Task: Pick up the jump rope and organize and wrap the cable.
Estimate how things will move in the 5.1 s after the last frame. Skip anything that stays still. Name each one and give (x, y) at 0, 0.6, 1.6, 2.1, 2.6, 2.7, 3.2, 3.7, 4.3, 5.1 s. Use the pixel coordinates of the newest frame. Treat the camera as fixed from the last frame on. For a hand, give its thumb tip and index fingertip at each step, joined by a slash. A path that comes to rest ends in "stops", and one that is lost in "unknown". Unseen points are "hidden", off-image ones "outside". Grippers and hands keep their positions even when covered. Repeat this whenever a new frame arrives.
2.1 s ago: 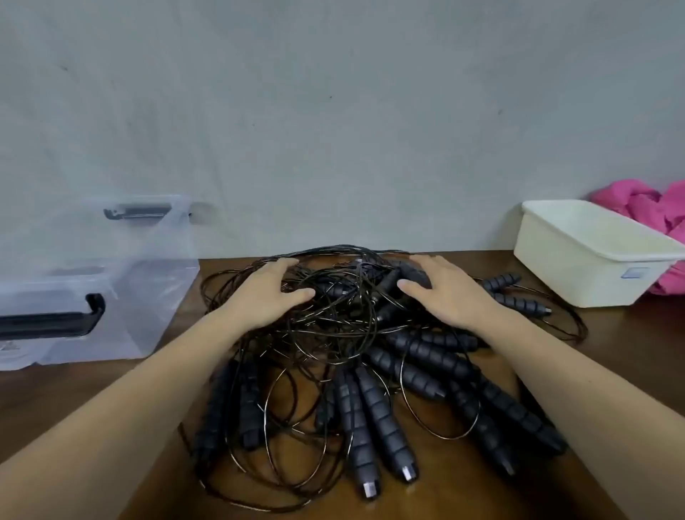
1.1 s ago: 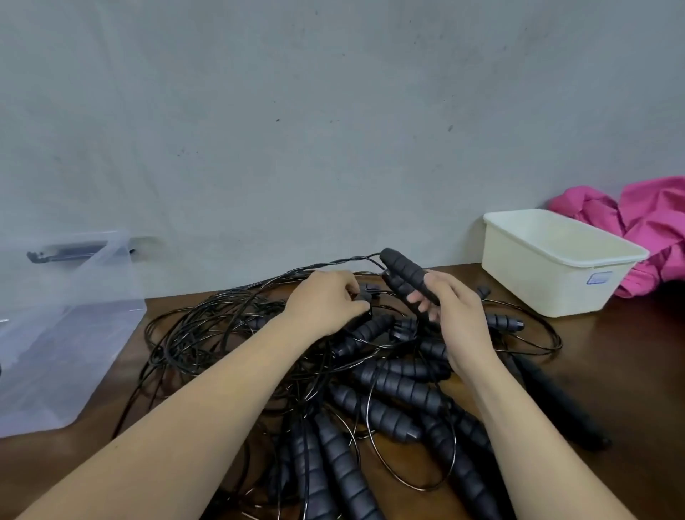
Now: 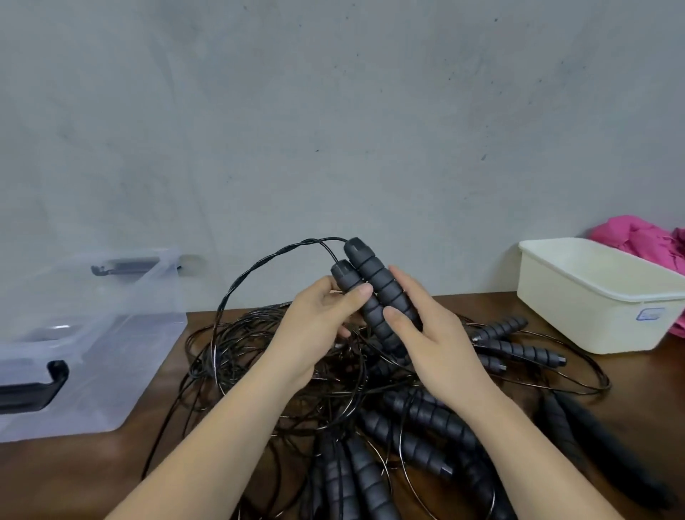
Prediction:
black jump rope with foam handles: (372, 292) (303, 264) (318, 278) (308, 275) (304, 275) (317, 252) (324, 264) (287, 332) (308, 341) (344, 231)
left hand: (366, 284)/(363, 287) (294, 263)/(296, 277) (238, 248)/(260, 253) unknown
right hand: (390, 309)/(389, 267) (299, 294)/(315, 240) (312, 271)/(334, 301) (289, 304)/(315, 275) (296, 292)/(309, 280) (306, 264)/(319, 252) (319, 270)/(327, 263) (300, 294)/(350, 321) (304, 364)/(334, 346) (335, 233)/(346, 205)

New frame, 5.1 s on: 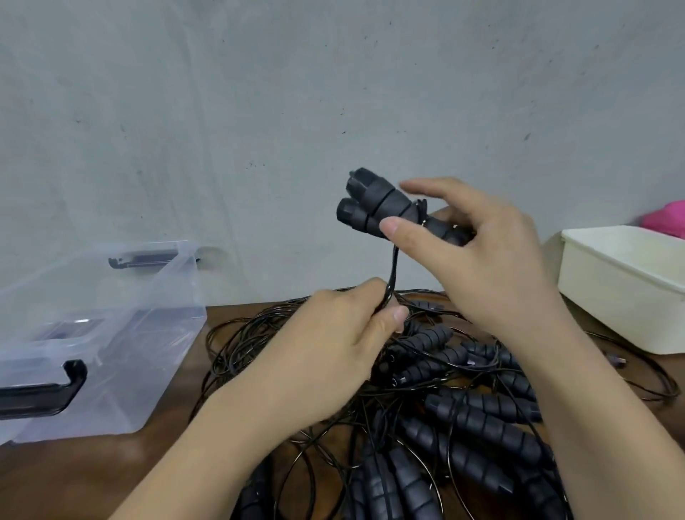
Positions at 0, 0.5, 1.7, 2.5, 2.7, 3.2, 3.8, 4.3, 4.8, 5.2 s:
black jump rope with foam handles: (401, 214) (376, 287) (387, 215) (407, 171) (418, 157) (380, 227) (387, 189) (389, 170) (343, 233) (315, 223)
tangled pile of black jump ropes: (375, 402) (375, 402) (375, 402) (352, 451) (355, 458) (350, 456) (331, 518) (326, 511) outside outside
left hand: (403, 302)/(395, 329) (360, 299)/(340, 302) (364, 291)/(367, 319) (321, 165)/(333, 191) (333, 201)/(342, 214) (305, 309)/(306, 321) (279, 198)/(294, 221) (291, 224)/(299, 235) (293, 252)/(300, 263) (303, 260)/(312, 282)
right hand: (393, 217)/(402, 184) (361, 297)/(368, 284) (388, 222)/(380, 214) (391, 189)/(403, 155) (409, 171)/(417, 136) (373, 243)/(383, 208) (380, 203)/(392, 167) (382, 182)/(394, 145) (345, 250)/(345, 225) (320, 226)/(312, 234)

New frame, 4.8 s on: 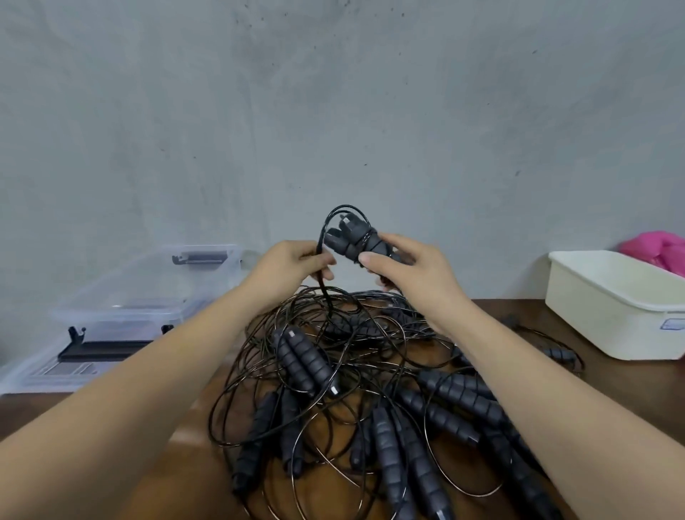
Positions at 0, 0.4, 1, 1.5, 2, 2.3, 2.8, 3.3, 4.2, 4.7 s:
black jump rope with foam handles: (364, 244) (344, 237) (324, 241) (341, 260) (333, 263) (328, 266) (336, 239) (362, 197) (366, 283) (376, 267)
tangled pile of black jump ropes: (359, 381) (359, 381) (359, 381) (359, 381) (359, 381) (359, 381) (359, 381) (359, 381) (344, 388) (353, 391)
left hand: (326, 257)/(331, 265) (333, 263)/(339, 279) (367, 299)/(367, 320) (331, 263)/(344, 280) (332, 268)/(339, 276) (329, 282)/(324, 290) (333, 274)/(366, 304) (345, 314)/(349, 325) (254, 205)/(266, 210) (279, 209)/(292, 221)
right hand: (365, 256)/(366, 239) (349, 240)/(342, 245) (327, 246)/(322, 243) (345, 262)/(339, 267) (336, 262)/(327, 266) (329, 268)/(321, 275) (341, 237)/(335, 246) (362, 194)/(360, 202) (366, 285)/(365, 280) (374, 269)/(375, 265)

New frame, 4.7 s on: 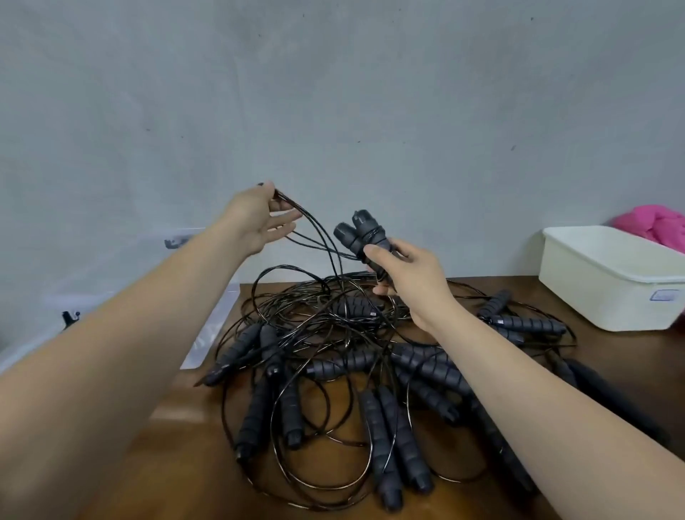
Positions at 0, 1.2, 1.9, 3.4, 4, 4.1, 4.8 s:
black jump rope with foam handles: (370, 244) (439, 303) (445, 308) (481, 335) (520, 330) (517, 331) (513, 330)
tangled pile of black jump ropes: (348, 362) (371, 359) (362, 356) (368, 367) (357, 361) (353, 362) (346, 357)
left hand: (270, 188)/(285, 200) (344, 280)/(342, 287) (325, 234)/(327, 244) (347, 273)/(348, 276) (340, 253)/(339, 262) (339, 252)/(336, 264) (332, 206)/(331, 216)
right hand: (369, 247)/(369, 243) (434, 312)/(448, 291) (435, 316)/(449, 294) (478, 350)/(483, 317) (391, 292)/(381, 270) (351, 289)/(336, 273) (376, 273)/(365, 274)

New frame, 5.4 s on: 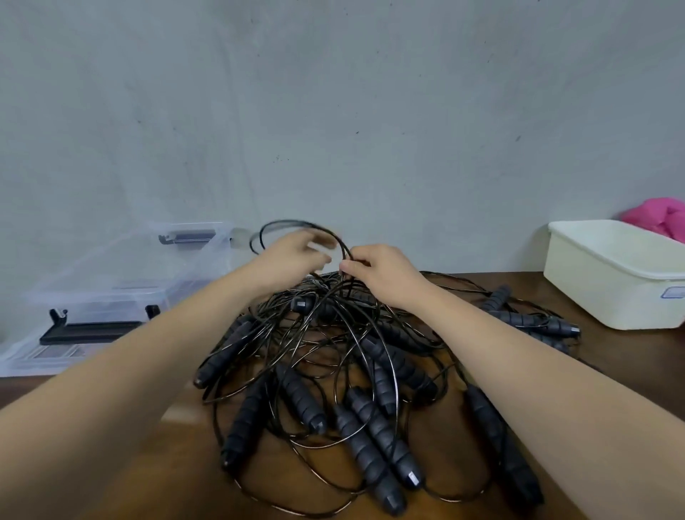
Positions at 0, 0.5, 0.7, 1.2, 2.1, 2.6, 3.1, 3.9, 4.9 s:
black jump rope with foam handles: (519, 327) (514, 326) (515, 326) (516, 323) (364, 247) (386, 222) (372, 234) (372, 231) (322, 246)
tangled pile of black jump ropes: (337, 365) (338, 372) (342, 373) (342, 368) (348, 367) (351, 363) (348, 362) (348, 360) (343, 363)
left hand: (330, 258)/(340, 243) (334, 337)/(314, 342) (353, 360)/(330, 350) (325, 324)/(336, 297) (380, 307)/(370, 287) (351, 332)/(345, 320) (357, 299)/(362, 271) (356, 285)/(361, 266) (327, 254)/(320, 274)
right hand: (343, 262)/(353, 278) (349, 289)/(366, 301) (349, 290)/(367, 304) (375, 269)/(390, 282) (366, 257)/(367, 268) (391, 230)/(385, 243) (376, 247)/(375, 258) (379, 245)/(376, 257) (326, 252)/(333, 259)

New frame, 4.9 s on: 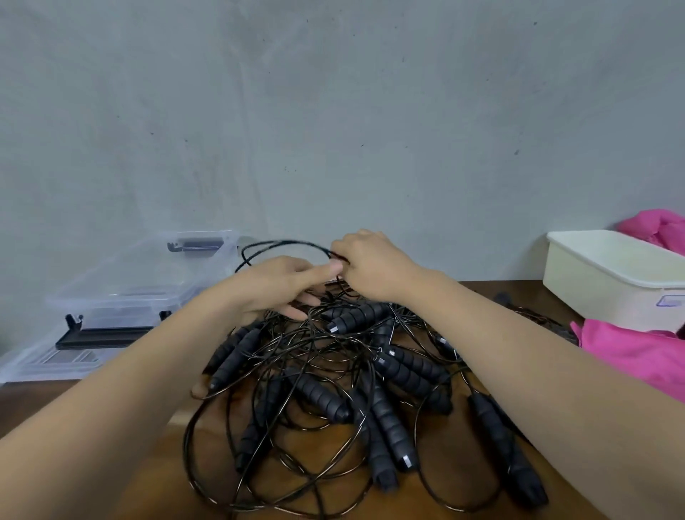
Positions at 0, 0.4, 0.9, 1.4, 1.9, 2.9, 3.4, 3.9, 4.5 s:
black jump rope with foam handles: (332, 255) (499, 339) (516, 330) (527, 338) (471, 274) (384, 261) (374, 241) (362, 243) (368, 235)
left hand: (339, 263)/(330, 282) (301, 270)/(281, 329) (393, 273)/(383, 290) (433, 305)/(423, 315) (390, 288)/(410, 253) (334, 314)/(326, 259) (347, 234)/(345, 250) (335, 244)/(342, 251) (322, 213)/(315, 225)
right hand: (335, 261)/(342, 267) (415, 268)/(403, 261) (505, 349)/(513, 303) (527, 361)/(540, 321) (477, 298)/(491, 225) (396, 262)/(384, 274) (381, 229)/(362, 245) (359, 270)/(362, 228) (368, 261)/(369, 230)

